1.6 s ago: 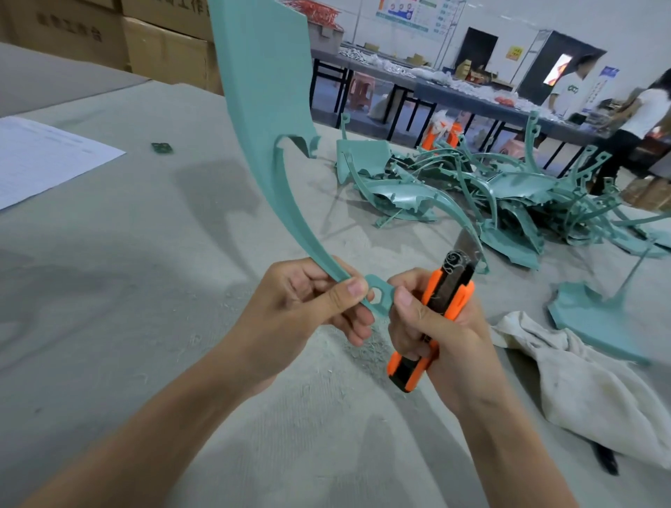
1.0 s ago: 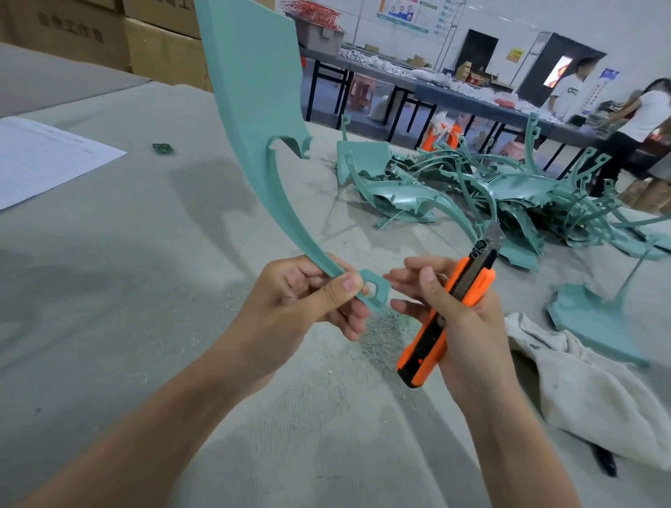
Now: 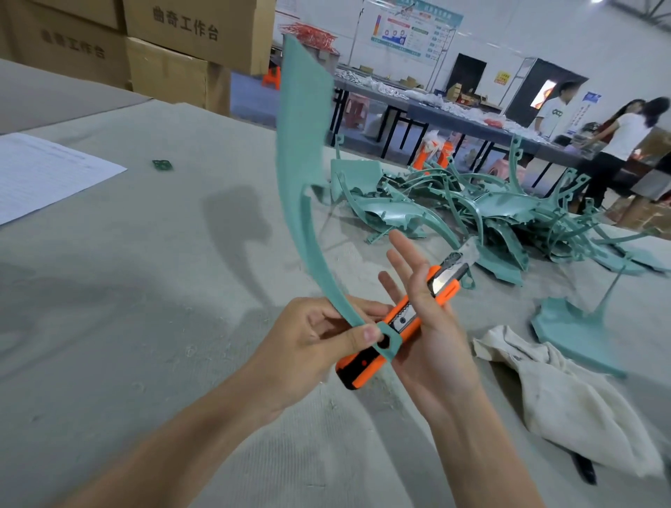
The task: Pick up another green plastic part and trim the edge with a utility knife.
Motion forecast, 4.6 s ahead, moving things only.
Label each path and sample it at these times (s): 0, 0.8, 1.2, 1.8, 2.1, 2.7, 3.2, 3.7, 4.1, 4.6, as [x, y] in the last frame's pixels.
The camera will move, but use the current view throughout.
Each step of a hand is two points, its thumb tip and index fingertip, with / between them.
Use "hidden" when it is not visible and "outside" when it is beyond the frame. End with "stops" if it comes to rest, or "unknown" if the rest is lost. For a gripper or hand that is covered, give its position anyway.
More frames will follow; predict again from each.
orange utility knife: [409, 317] [435, 326] [434, 301] [471, 315] [490, 318] [402, 318] [432, 316] [477, 310] [468, 303] [444, 332]
green plastic part: [302, 147] [230, 152] [152, 183] [245, 201] [266, 216] [296, 222] [327, 255] [372, 294] [373, 303] [334, 261]
left hand: [378, 332]/[394, 321] [344, 289]/[354, 292] [340, 332]/[350, 306] [250, 230]/[252, 222] [272, 249]/[266, 229] [305, 260]/[305, 245] [318, 280]/[328, 273] [312, 278]/[327, 254] [316, 285]/[335, 256] [276, 255]/[295, 228]
right hand: [422, 263]/[388, 231] [386, 282]/[379, 295] [378, 292]/[388, 295] [420, 282]/[428, 292] [449, 273]/[454, 278] [365, 304]/[359, 260] [394, 284]/[383, 270] [462, 303]/[427, 292] [430, 296]/[418, 311] [421, 278]/[410, 290]

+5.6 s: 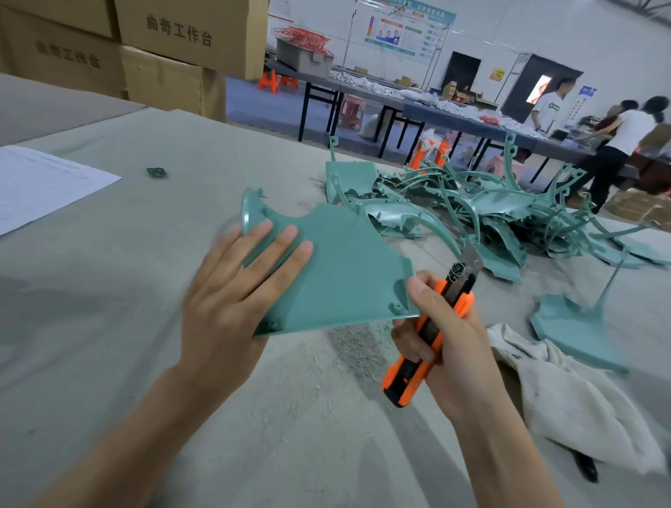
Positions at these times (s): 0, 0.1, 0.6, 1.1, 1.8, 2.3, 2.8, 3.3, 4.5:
orange utility knife: [432, 330] [433, 329] [411, 323] [371, 324] [369, 315] [359, 319] [357, 312] [372, 317] [435, 311]
green plastic part: [335, 272] [330, 269] [329, 267] [287, 271] [301, 281] [305, 279] [306, 278] [310, 280] [285, 263]
left hand: [266, 266]/[292, 237] [259, 262]/[283, 227] [340, 311]/[346, 262] [296, 289]/[309, 247] [313, 300]/[322, 253] [301, 305]/[314, 247] [303, 302]/[313, 254] [312, 297]/[316, 247] [293, 287]/[326, 256]
right hand: [403, 280]/[404, 305] [397, 284]/[406, 309] [366, 290]/[372, 314] [348, 307]/[356, 340] [344, 297]/[366, 337] [332, 302]/[359, 340] [334, 291]/[352, 332] [355, 292]/[358, 334] [391, 286]/[389, 297]

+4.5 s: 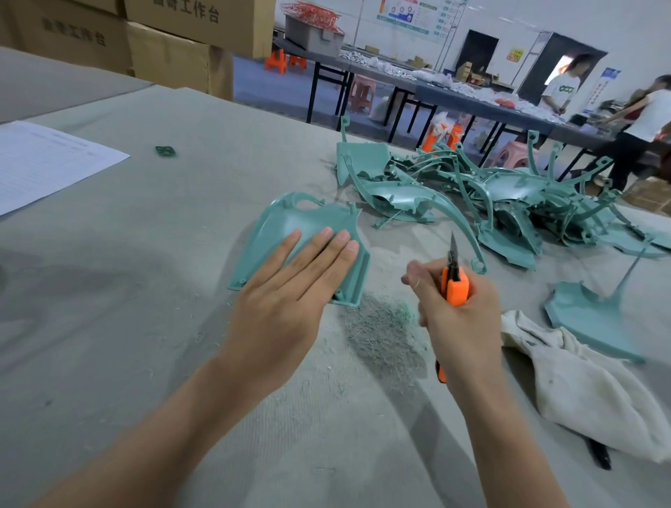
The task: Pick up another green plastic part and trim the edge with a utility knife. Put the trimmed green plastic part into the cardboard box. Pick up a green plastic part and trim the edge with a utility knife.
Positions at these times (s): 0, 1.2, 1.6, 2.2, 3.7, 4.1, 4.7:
orange utility knife: [453, 293] [430, 306] [489, 301] hidden hidden hidden [500, 293]
green plastic part: [299, 241] [338, 248] [250, 156] hidden hidden hidden hidden
left hand: [306, 265]/[341, 235] [333, 279]/[375, 255] [175, 124]/[206, 104] unknown
right hand: [407, 268]/[405, 278] [396, 278]/[395, 308] [461, 258]/[455, 264] unknown

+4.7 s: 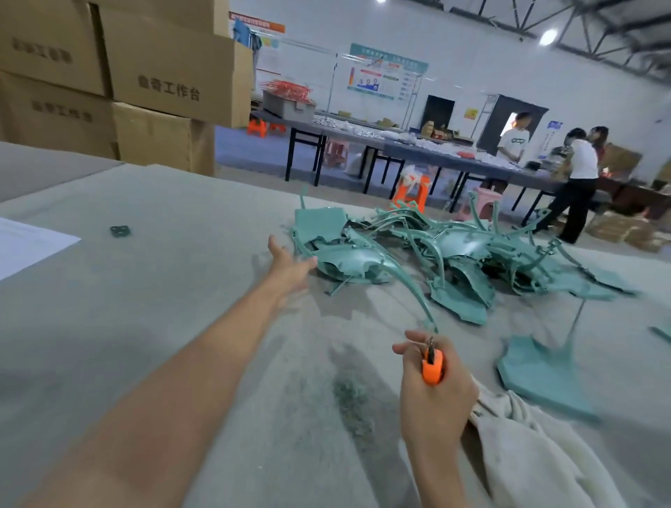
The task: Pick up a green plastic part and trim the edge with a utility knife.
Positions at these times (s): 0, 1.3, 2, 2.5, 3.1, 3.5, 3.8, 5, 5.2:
orange utility knife: [432, 364] [405, 367] [404, 375] [436, 372] [424, 379] [380, 407] [352, 415] [304, 383] [293, 389]
green plastic part: [351, 261] [322, 152] [332, 210] [351, 368] [358, 305] [283, 354] [238, 387] [242, 347] [243, 349]
tangled green plastic parts: [320, 225] [328, 235] [295, 245] stops
left hand: [316, 260]/[271, 236] [245, 222]/[252, 215] [238, 278]/[253, 276] [230, 351]/[246, 340] [184, 322]/[203, 314] [180, 314]/[265, 338] [221, 358]/[243, 344] [229, 372]/[234, 326] [226, 375]/[233, 328]
right hand: [411, 351]/[403, 339] [378, 349]/[398, 310] [378, 331]/[380, 306] [405, 330]/[413, 309] [395, 334]/[403, 354] [349, 372]/[343, 369] [322, 401]/[298, 387] [290, 383]/[305, 378] [269, 394]/[271, 379]

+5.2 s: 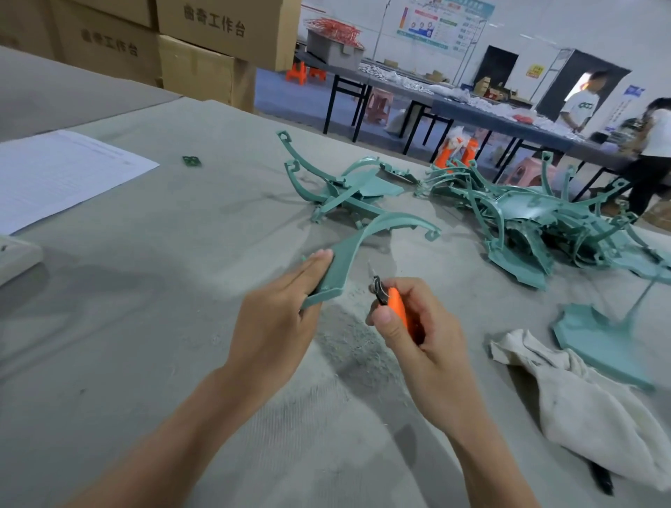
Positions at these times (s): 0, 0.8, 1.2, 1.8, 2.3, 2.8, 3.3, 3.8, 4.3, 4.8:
orange utility knife: [394, 307] [379, 323] [387, 324] [395, 311] [412, 300] [426, 293] [413, 299] [432, 288] [422, 324] [379, 329]
green plastic part: [335, 270] [329, 297] [331, 297] [344, 297] [353, 303] [356, 305] [352, 298] [358, 307] [367, 309] [311, 359]
left hand: [312, 295]/[321, 253] [339, 299]/[342, 262] [331, 302]/[341, 271] [332, 311]/[338, 277] [333, 318]/[342, 284] [315, 340]/[341, 289] [312, 328]/[336, 285] [312, 336]/[341, 288] [337, 321]/[363, 288] [321, 260]/[333, 284]
right hand: [376, 306]/[369, 297] [356, 314]/[344, 305] [364, 312]/[355, 307] [372, 297]/[363, 299] [393, 282]/[383, 286] [407, 273]/[397, 288] [394, 280]/[385, 298] [413, 267]/[401, 283] [383, 289]/[400, 323] [338, 333]/[357, 357]

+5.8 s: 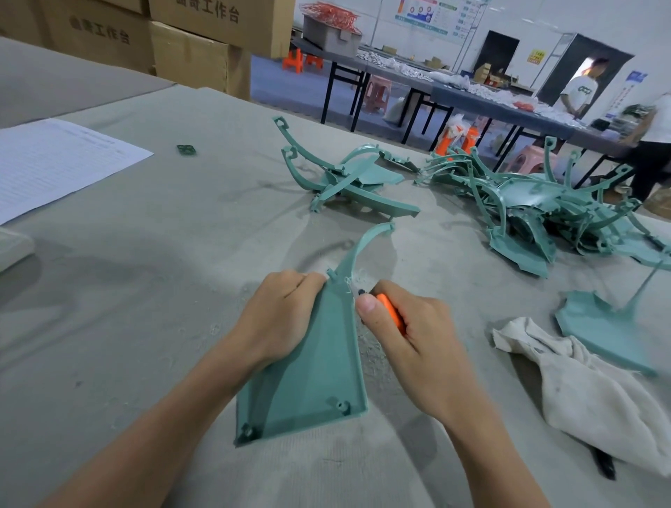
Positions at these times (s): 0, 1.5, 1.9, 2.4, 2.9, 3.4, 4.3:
orange utility knife: [388, 311] [410, 282] [416, 284] [424, 286] [428, 308] [432, 329] [424, 329]
green plastic part: [315, 361] [330, 383] [331, 410] [328, 388] [347, 409] [297, 343] [327, 393]
left hand: [315, 278]/[300, 304] [334, 287]/[311, 313] [354, 309]/[322, 333] [338, 293]/[308, 316] [360, 306]/[324, 331] [310, 236]/[302, 304] [372, 292]/[316, 326]
right hand: [359, 292]/[384, 333] [391, 256]/[402, 306] [447, 239]/[434, 290] [402, 264]/[406, 310] [457, 237]/[446, 288] [412, 267]/[414, 289] [396, 264]/[402, 304]

